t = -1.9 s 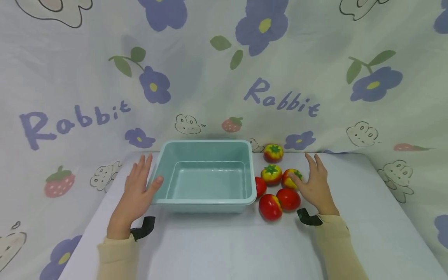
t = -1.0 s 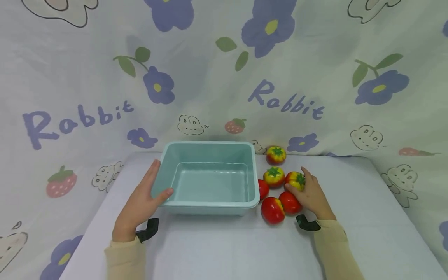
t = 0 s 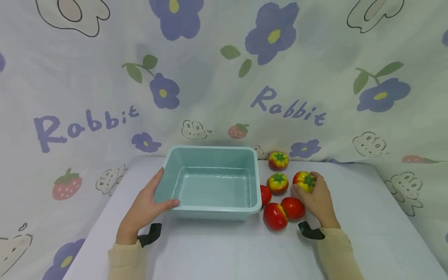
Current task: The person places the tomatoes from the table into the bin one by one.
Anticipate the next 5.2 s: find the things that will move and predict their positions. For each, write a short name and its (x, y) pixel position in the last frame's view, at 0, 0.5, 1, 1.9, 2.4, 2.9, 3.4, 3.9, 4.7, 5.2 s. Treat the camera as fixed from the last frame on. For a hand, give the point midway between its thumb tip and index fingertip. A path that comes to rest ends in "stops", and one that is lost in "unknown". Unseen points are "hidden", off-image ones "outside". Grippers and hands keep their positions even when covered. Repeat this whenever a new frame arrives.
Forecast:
red and yellow tomato: (304, 183) (301, 179) (293, 177) (273, 172) (261, 175) (247, 181) (244, 184) (210, 198) stops
right hand: (299, 179) (295, 176) (285, 176) (265, 171) (253, 175) (239, 183) (235, 186) (254, 177) (273, 170) (273, 174)

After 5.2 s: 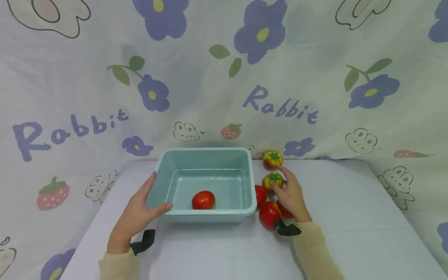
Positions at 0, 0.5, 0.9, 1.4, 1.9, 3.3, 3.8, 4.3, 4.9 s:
red and yellow tomato: (272, 182) (273, 182) (272, 182) (272, 183) (274, 181) (276, 169) (269, 170) (260, 173) (245, 181)
right hand: (267, 174) (268, 180) (270, 182) (268, 184) (269, 181) (271, 170) (264, 173) (254, 176) (240, 184)

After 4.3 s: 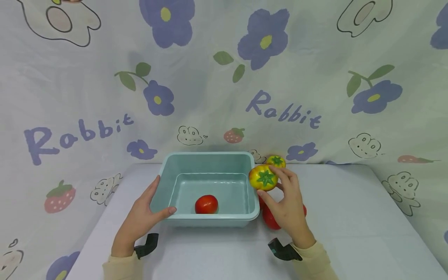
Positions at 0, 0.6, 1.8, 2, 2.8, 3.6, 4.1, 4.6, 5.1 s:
red and yellow tomato: (263, 178) (248, 186) (229, 184) stops
red and yellow tomato: (303, 210) (303, 210) (303, 210) (303, 210) (303, 210) (303, 210) (303, 210) (293, 207) (293, 196)
right hand: (257, 180) (242, 188) (247, 187) (255, 184) (279, 182) (283, 193) (284, 202) (283, 209) (284, 199)

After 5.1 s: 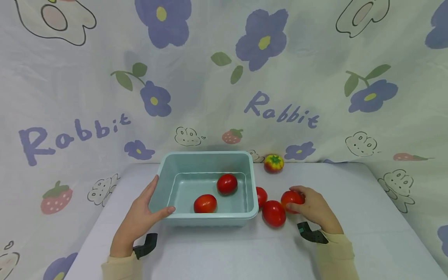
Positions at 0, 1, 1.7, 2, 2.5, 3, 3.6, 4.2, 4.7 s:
red and yellow tomato: (293, 201) (283, 188) (274, 183) (269, 183) (259, 186) (247, 192) (240, 196) (233, 207) (233, 207)
right hand: (282, 199) (274, 185) (267, 181) (262, 182) (251, 188) (240, 196) (233, 200) (237, 197) (249, 187)

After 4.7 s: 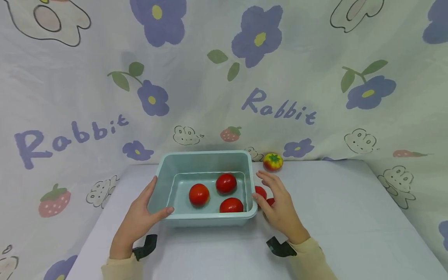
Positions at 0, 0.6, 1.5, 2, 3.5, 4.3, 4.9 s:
red and yellow tomato: (260, 194) (260, 194) (260, 194) (260, 197) (261, 189) (268, 181) (268, 176)
right hand: (248, 186) (252, 182) (246, 197) (247, 199) (253, 193) (261, 182) (262, 180)

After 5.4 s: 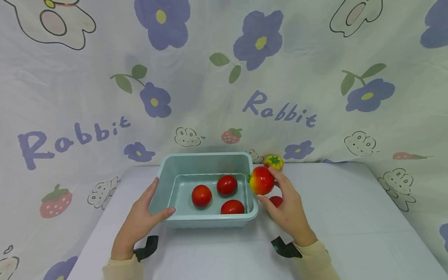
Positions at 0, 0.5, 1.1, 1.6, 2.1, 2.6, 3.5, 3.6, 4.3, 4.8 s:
red and yellow tomato: (262, 180) (252, 186) (244, 191) (239, 204) stops
right hand: (256, 185) (246, 191) (239, 195) (240, 194) (255, 187) (265, 185) (265, 192) (265, 194) (261, 206) (263, 205)

